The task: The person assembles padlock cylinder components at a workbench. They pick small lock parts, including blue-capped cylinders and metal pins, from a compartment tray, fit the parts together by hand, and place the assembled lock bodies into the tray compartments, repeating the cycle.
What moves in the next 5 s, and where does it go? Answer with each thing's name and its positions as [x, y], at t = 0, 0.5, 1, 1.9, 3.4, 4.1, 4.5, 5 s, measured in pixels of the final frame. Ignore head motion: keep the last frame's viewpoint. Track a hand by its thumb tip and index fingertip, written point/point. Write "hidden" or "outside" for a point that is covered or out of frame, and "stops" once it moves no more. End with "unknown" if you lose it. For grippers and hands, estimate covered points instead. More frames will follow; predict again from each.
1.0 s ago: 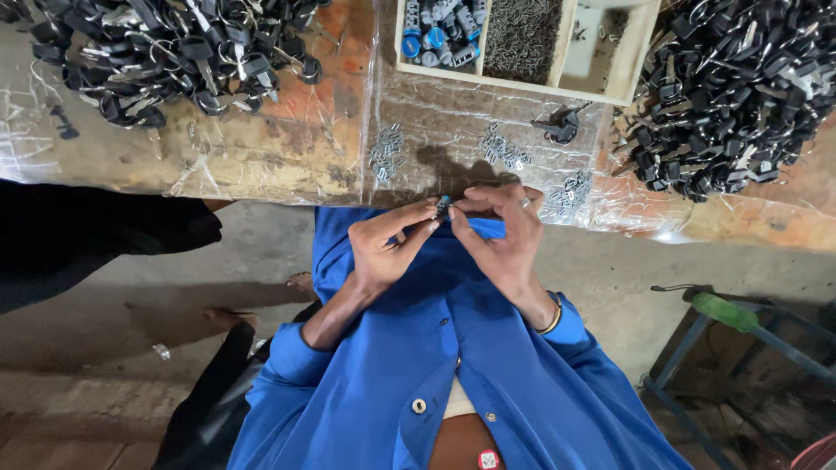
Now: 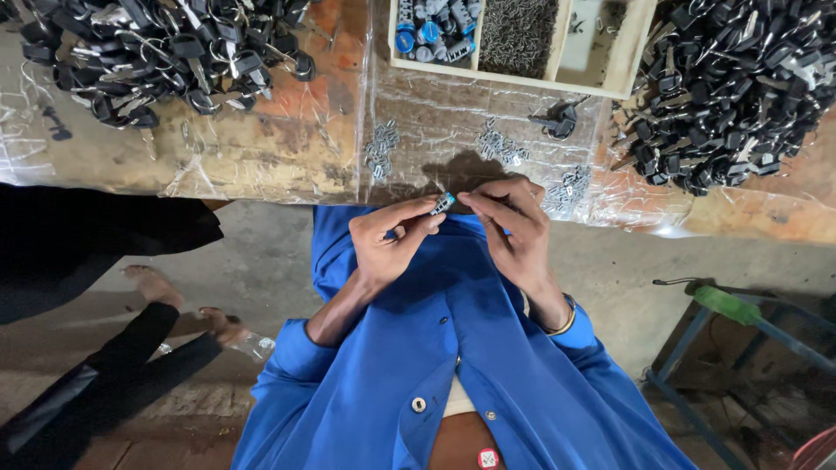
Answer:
right hand: [471, 210]/[468, 195] [454, 214]/[456, 198] [471, 216]/[499, 167] [453, 215]/[462, 190] [458, 221]/[470, 210] [500, 235]/[503, 228] [464, 220]/[463, 209] [462, 212]/[463, 193]

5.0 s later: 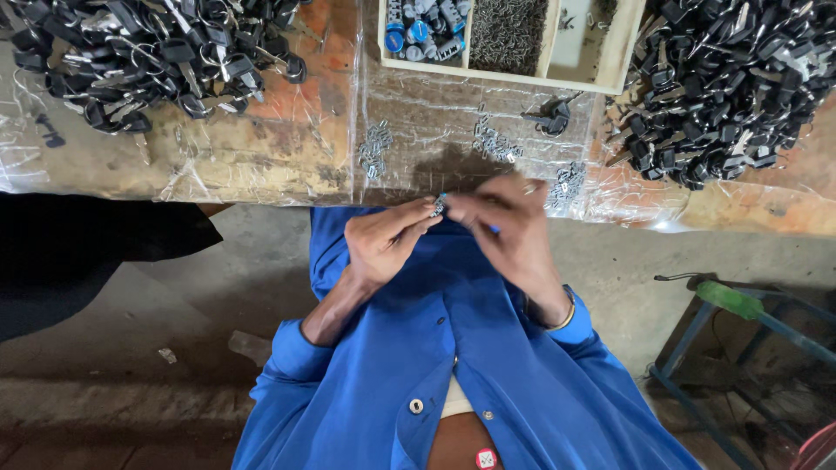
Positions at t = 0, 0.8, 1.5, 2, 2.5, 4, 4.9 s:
black-headed keys on a ring: [551, 116] [551, 116] [551, 116] [551, 116] [551, 116] [510, 206] hidden
left hand: [426, 217]/[425, 205] [416, 214]/[415, 198] [418, 214]/[418, 197] [425, 212]/[419, 197] [423, 215]/[423, 207] [439, 211]/[440, 200] [460, 204]/[451, 191]
right hand: [457, 209]/[457, 190] [461, 222]/[467, 201] [447, 211]/[449, 202] [452, 207]/[455, 199] [438, 215]/[449, 199] [481, 213]/[483, 201] unknown

